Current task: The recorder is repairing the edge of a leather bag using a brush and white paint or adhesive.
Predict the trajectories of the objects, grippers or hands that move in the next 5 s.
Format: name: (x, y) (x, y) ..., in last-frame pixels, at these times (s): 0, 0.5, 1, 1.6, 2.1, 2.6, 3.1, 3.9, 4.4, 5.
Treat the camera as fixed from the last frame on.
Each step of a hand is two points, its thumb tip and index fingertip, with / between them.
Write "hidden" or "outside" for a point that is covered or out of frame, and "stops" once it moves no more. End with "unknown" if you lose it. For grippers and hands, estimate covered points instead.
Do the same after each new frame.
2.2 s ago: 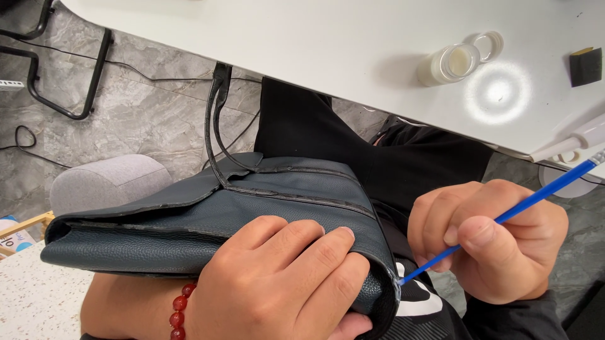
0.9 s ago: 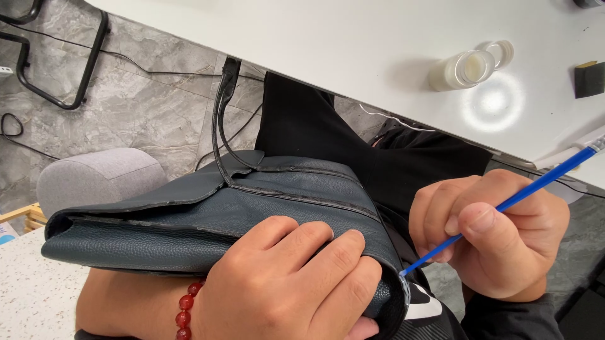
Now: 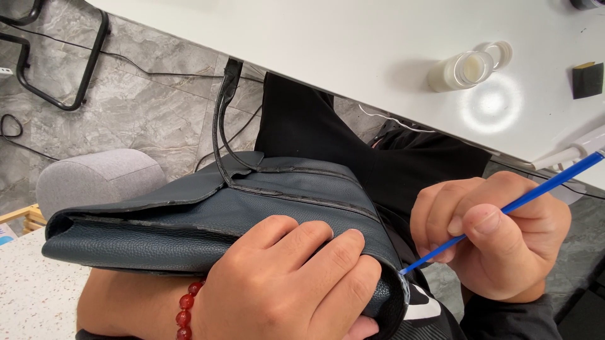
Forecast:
dark leather handbag: (236, 217) (232, 217) (221, 218) (217, 218) (216, 217) (216, 216) (218, 216) (219, 217) (228, 226) (230, 225)
thin blue brush: (512, 206) (522, 272) (521, 283) (523, 293) (520, 309) (520, 307) (519, 301) (527, 285) outside (603, 54)
left hand: (371, 332)/(361, 261) (368, 338)/(357, 263) outside/(355, 268) (360, 339)/(350, 267) (356, 339)/(349, 265) (360, 339)/(347, 268) outside/(350, 268) outside/(354, 267) (381, 334)/(353, 257) (381, 334)/(352, 253)
right hand: (481, 210)/(463, 232) (533, 274)/(496, 260) (548, 301)/(504, 268) (560, 312)/(507, 274) (510, 307)/(502, 287) (502, 310)/(494, 293) (502, 303)/(491, 289) (508, 289)/(496, 278) (576, 74)/(560, 87) (561, 40)/(548, 71)

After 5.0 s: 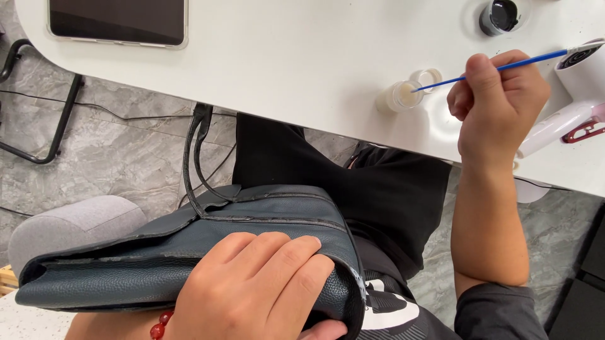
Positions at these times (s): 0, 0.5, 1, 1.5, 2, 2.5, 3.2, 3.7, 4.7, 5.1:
dark leather handbag: (204, 246) (196, 248) (189, 249) stops
thin blue brush: (509, 66) (515, 176) (483, 269) (480, 257) (480, 263) (476, 262) (477, 269) (480, 265) (480, 269) (478, 257)
left hand: (347, 327)/(318, 258) (344, 326)/(320, 253) (335, 334)/(319, 259) (330, 334)/(314, 265) (330, 335)/(314, 266) (329, 333)/(314, 267) (329, 334)/(313, 266) (327, 334)/(313, 266) stops
right hand: (475, 58)/(472, 83) (538, 159)/(517, 176) (468, 263)/(456, 263) (473, 250)/(458, 252) (466, 255)/(458, 258) (463, 254)/(456, 258) (466, 257)/(456, 260) (485, 251)/(467, 252) (479, 259)/(462, 259) (478, 243)/(463, 245)

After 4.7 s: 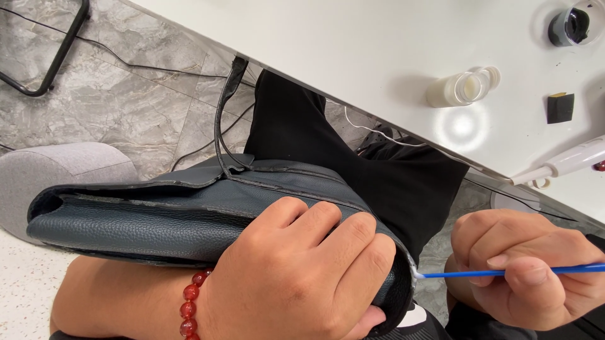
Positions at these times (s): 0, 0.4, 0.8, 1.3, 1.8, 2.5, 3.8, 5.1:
thin blue brush: (525, 271) (524, 260) (522, 257) (522, 256) (519, 250) (519, 249) (517, 240) (516, 243)
right hand: (526, 262)/(505, 261) (525, 246)/(507, 247) (520, 245)/(502, 246) (519, 245)/(503, 246) (517, 235)/(503, 245) (515, 232)/(502, 243) (514, 220)/(500, 233) (512, 225)/(498, 240)

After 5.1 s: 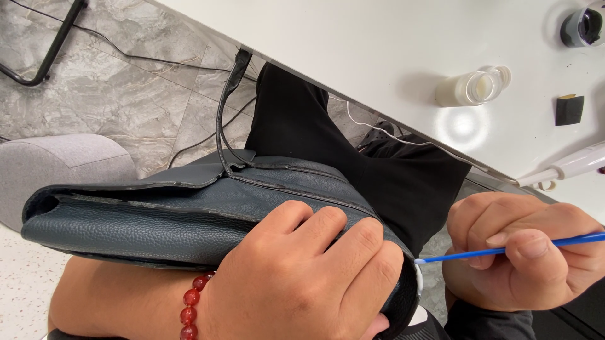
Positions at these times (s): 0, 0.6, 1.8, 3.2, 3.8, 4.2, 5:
dark leather handbag: (228, 209) (227, 209) (225, 207) (248, 207) (248, 206) (242, 205) (222, 206)
thin blue brush: (524, 246) (523, 253) (523, 251) (530, 248) (527, 252) (524, 256) (534, 276)
left hand: (376, 321)/(380, 257) (375, 317)/(380, 254) (378, 310)/(380, 250) (380, 322)/(389, 247) (378, 322)/(389, 245) (377, 318)/(387, 245) (369, 294)/(369, 241)
right hand: (521, 229)/(505, 243) (532, 235)/(514, 243) (531, 235)/(512, 240) (529, 232)/(513, 244) (525, 236)/(508, 244) (529, 240)/(513, 247) (572, 265)/(529, 260)

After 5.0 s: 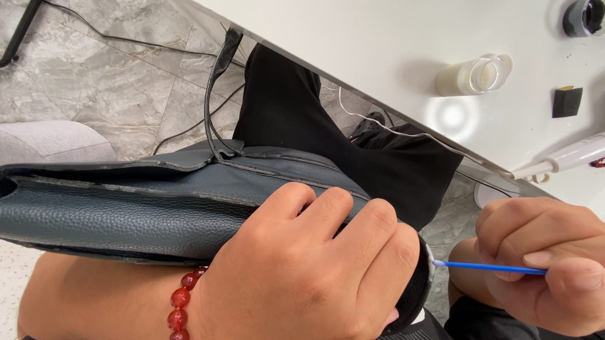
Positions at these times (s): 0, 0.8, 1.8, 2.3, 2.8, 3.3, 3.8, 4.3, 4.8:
dark leather handbag: (217, 200) (207, 202) (199, 203) (199, 202) (197, 200) (198, 199) (193, 199) (201, 200) (203, 200)
thin blue brush: (539, 272) (552, 300) (559, 304) (558, 302) (563, 299) (567, 300) (554, 290) (554, 284) (550, 274)
left hand: (381, 296)/(384, 239) (394, 264)/(378, 241) (387, 257)/(376, 238) (387, 256)/(375, 237) (388, 254)/(373, 238) (388, 252)/(376, 238) (385, 257)/(371, 240) (382, 318)/(386, 241) (383, 317)/(384, 245)
right hand: (578, 261)/(533, 255) (550, 298)/(557, 285) (597, 313)/(562, 290) (551, 296)/(556, 283) (538, 276)/(565, 278) (554, 277)/(564, 278) (559, 292)/(554, 274) (593, 273)/(546, 261) (582, 257)/(544, 253)

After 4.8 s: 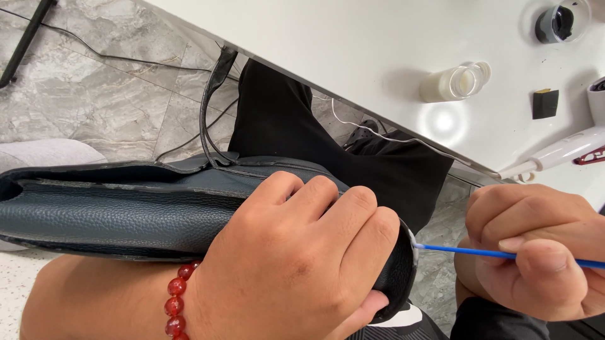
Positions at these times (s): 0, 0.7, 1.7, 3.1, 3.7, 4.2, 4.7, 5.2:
dark leather handbag: (208, 200) (207, 199) (207, 199) (253, 187) (242, 186) (247, 194) (325, 239) (375, 255)
thin blue brush: (525, 257) (521, 264) (522, 270) (499, 270) (491, 275) (505, 263) (507, 250) (510, 247)
left hand: (376, 305)/(372, 234) (372, 295)/(365, 238) (371, 288)/(366, 236) (385, 298)/(380, 214) (377, 292)/(374, 212) (376, 295)/(384, 212) (372, 294)/(396, 218) (393, 306)/(411, 227)
right hand: (548, 238)/(519, 239) (549, 253)/(515, 247) (547, 263)/(506, 252) (505, 259)/(488, 254) (493, 271)/(476, 261) (526, 259)/(497, 248) (537, 245)/(520, 239) (543, 249)/(518, 237)

